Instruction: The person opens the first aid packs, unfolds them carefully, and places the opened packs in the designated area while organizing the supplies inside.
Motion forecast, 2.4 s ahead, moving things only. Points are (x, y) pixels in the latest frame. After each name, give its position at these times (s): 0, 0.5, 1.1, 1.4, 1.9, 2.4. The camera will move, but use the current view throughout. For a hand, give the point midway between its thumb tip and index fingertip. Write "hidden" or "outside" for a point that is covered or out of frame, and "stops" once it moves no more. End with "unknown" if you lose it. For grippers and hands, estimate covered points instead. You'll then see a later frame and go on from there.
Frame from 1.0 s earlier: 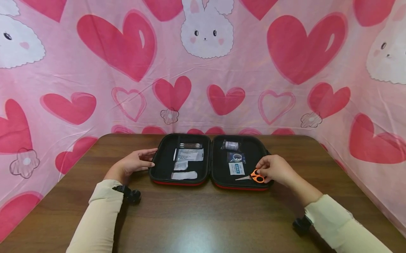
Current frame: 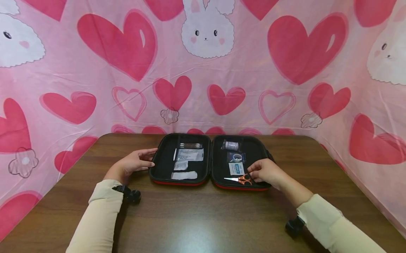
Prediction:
left hand: (154, 158) (154, 159) (153, 161) (153, 162) (148, 168) (139, 167)
right hand: (250, 176) (250, 173) (259, 169) (265, 167) (274, 171) (289, 170)

